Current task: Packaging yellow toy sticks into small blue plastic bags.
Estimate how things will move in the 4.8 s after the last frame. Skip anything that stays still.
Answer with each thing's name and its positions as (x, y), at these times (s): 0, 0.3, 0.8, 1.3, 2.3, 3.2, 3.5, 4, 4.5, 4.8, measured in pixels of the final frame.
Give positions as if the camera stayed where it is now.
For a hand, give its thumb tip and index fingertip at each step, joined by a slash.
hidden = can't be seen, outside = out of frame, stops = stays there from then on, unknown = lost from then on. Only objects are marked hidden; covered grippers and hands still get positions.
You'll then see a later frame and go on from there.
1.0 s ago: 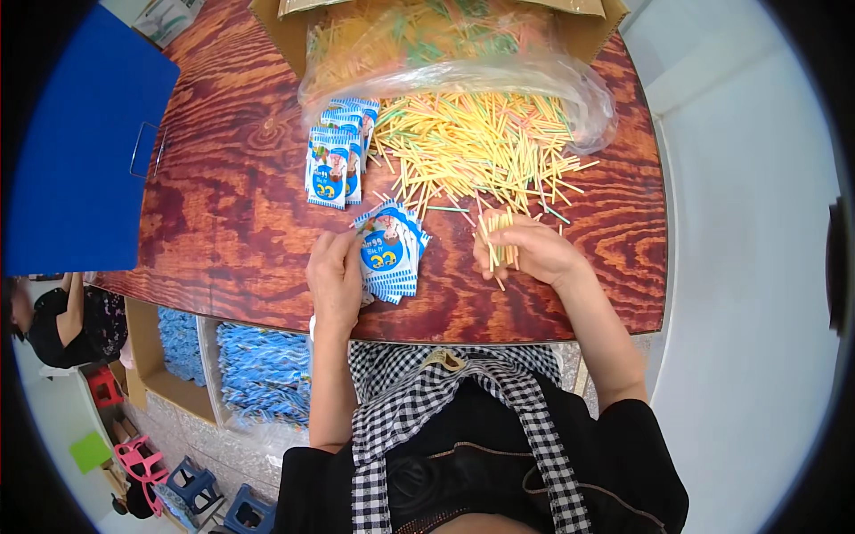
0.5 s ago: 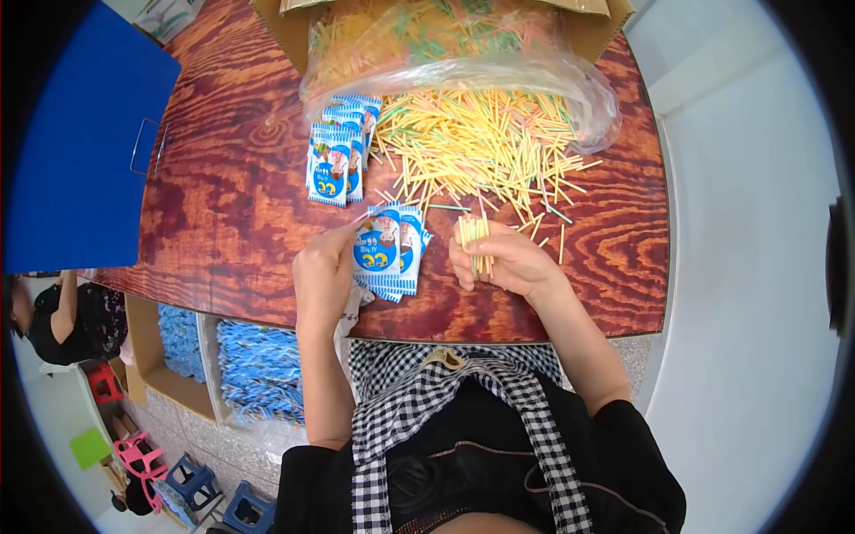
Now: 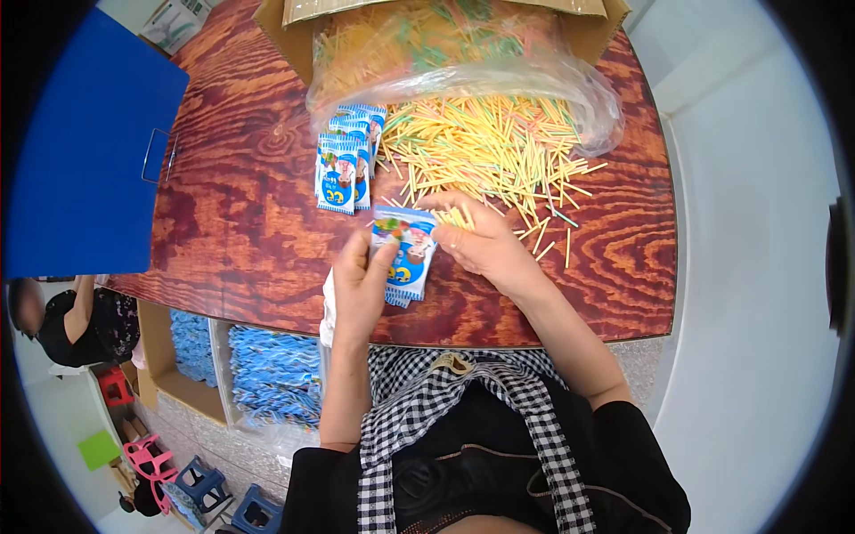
bundle of yellow toy sticks: (456, 220) (467, 238) (488, 243) (479, 250) (485, 255) (481, 262) stops
small blue printed plastic bag: (403, 248) (414, 255) (400, 270) (493, 302) (386, 254) (382, 257) (392, 269) (395, 259) (400, 275) (409, 264)
left hand: (389, 244)/(392, 241) (404, 249)/(406, 255) (382, 259)/(396, 258) (469, 289)/(467, 285) (373, 252)/(385, 256) (371, 261)/(380, 258) (376, 260)/(383, 257) (378, 257)/(387, 249) (384, 274)/(390, 264) (390, 269)/(396, 260)
right hand: (434, 228)/(427, 221) (441, 239)/(448, 243) (473, 235)/(459, 244) (456, 249)/(439, 245) (458, 250)/(451, 247) (456, 258)/(444, 255) stops

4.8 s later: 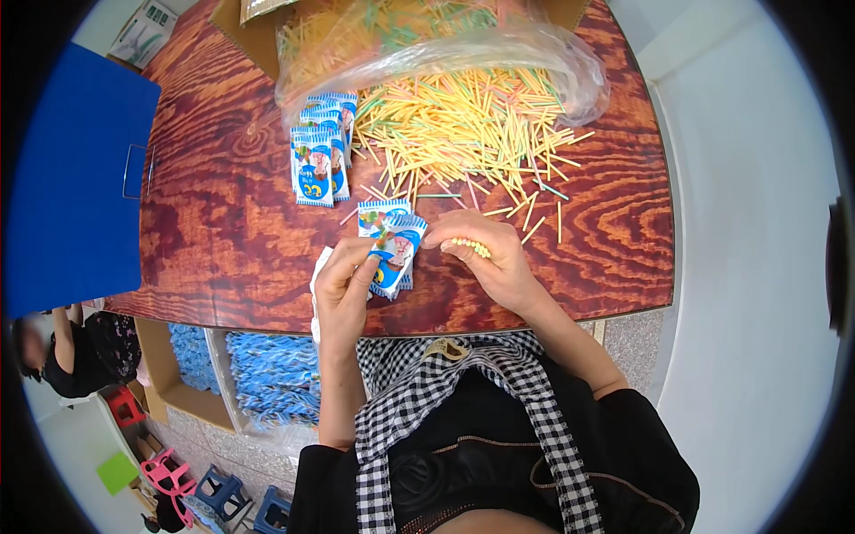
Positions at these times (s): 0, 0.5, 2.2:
small blue printed plastic bag: (395, 252) (396, 245) (373, 247)
left hand: (376, 259)/(381, 249) (376, 253)/(383, 245) (356, 254)/(362, 247)
right hand: (442, 247)/(432, 242) (441, 243)/(431, 238) (483, 150)/(487, 146)

